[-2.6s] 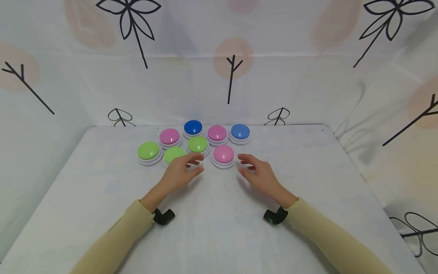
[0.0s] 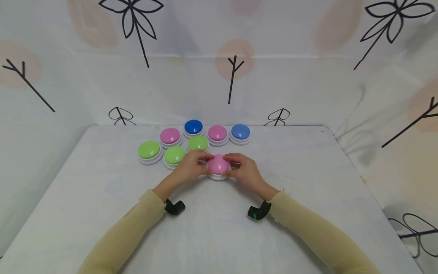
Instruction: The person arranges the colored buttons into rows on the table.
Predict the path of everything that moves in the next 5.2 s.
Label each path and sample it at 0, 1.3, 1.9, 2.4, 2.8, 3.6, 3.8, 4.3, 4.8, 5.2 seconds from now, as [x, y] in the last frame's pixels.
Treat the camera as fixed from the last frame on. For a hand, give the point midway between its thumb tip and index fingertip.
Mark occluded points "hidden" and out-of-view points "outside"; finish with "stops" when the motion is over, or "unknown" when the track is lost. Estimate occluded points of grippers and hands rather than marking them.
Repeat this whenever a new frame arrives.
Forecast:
pink button with white base: [218, 167] [194, 178] stops
green button with white base: [198, 145] [198, 145] [198, 145] [198, 145] [198, 145] [198, 147] [198, 147] [198, 147] [201, 149] [207, 152]
left hand: [220, 164] [195, 176] [194, 176] [190, 163] [195, 148] [199, 145] [199, 145] [199, 145] [203, 147] [208, 151]
right hand: [229, 165] [204, 177] [206, 177] [211, 165] [213, 149] [207, 146] [207, 146] [207, 146] [211, 148] [217, 152]

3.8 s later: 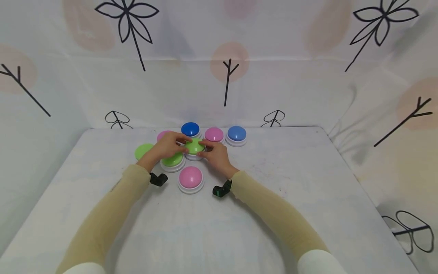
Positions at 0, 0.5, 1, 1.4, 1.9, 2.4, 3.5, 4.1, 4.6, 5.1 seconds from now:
green button with white base: [194, 148] [195, 149] [198, 150] [204, 154] [212, 161] [215, 167] [218, 176] [218, 178] [218, 178] [222, 174]
left hand: [196, 147] [195, 147] [199, 149] [205, 152] [212, 160] [216, 165] [218, 173] [219, 174] [218, 172] [206, 164]
right hand: [204, 148] [204, 148] [207, 150] [214, 153] [222, 161] [226, 167] [229, 177] [231, 179] [232, 177] [234, 168]

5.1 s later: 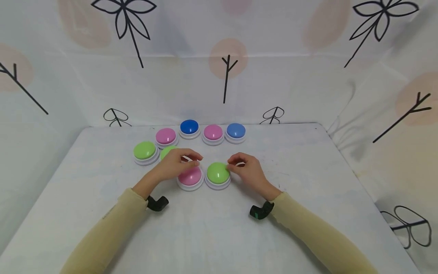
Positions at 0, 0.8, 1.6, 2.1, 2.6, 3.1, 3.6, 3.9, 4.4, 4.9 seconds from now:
green button with white base: [168, 154] [168, 154] [172, 157] [173, 157] [173, 158] [173, 158] [173, 158] [172, 159] [168, 162] [181, 155]
left hand: [206, 162] [177, 156] [173, 157] [174, 158] [174, 158] [174, 157] [175, 158] [173, 157] [169, 160] [183, 153]
right hand: [234, 165] [199, 155] [184, 153] [181, 155] [180, 155] [180, 156] [180, 157] [179, 156] [176, 159] [189, 152]

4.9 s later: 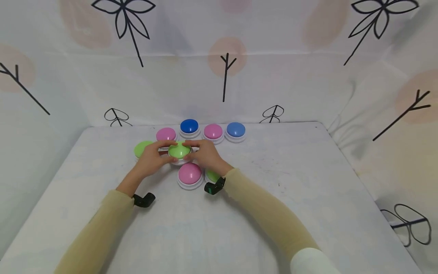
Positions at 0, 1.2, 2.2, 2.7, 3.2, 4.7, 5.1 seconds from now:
green button with white base: [179, 153] [224, 149] [245, 161] [247, 168] [246, 171] stops
left hand: [183, 152] [228, 149] [250, 162] [250, 166] [249, 169] [249, 168] [249, 159]
right hand: [188, 151] [234, 149] [256, 162] [258, 167] [256, 171] [256, 171] [259, 163]

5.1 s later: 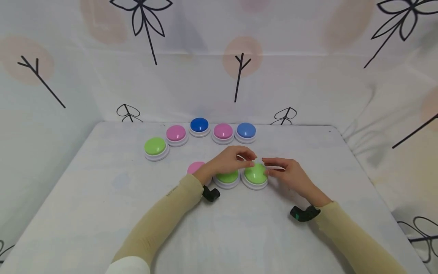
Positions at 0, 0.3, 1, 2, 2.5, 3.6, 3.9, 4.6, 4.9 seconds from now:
left hand: [261, 162] [260, 154] [252, 129] [251, 131] [250, 131] [251, 132] [252, 132] [254, 129] [257, 130]
right hand: [271, 167] [273, 160] [268, 140] [260, 133] [258, 131] [258, 133] [259, 132] [261, 131] [264, 132]

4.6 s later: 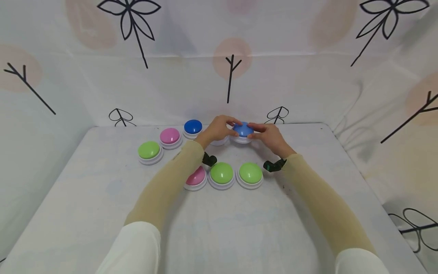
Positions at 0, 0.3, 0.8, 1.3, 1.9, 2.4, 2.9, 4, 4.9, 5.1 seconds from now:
light blue button with white base: [243, 132] [246, 133] [254, 140] [265, 149] [273, 162] [277, 170] stops
left hand: [247, 129] [250, 130] [259, 136] [269, 149] [277, 163] [281, 172] [281, 172] [281, 173] [280, 164] [277, 160]
right hand: [253, 130] [257, 132] [266, 138] [277, 149] [285, 162] [290, 171] [290, 172] [290, 174] [294, 169] [296, 165]

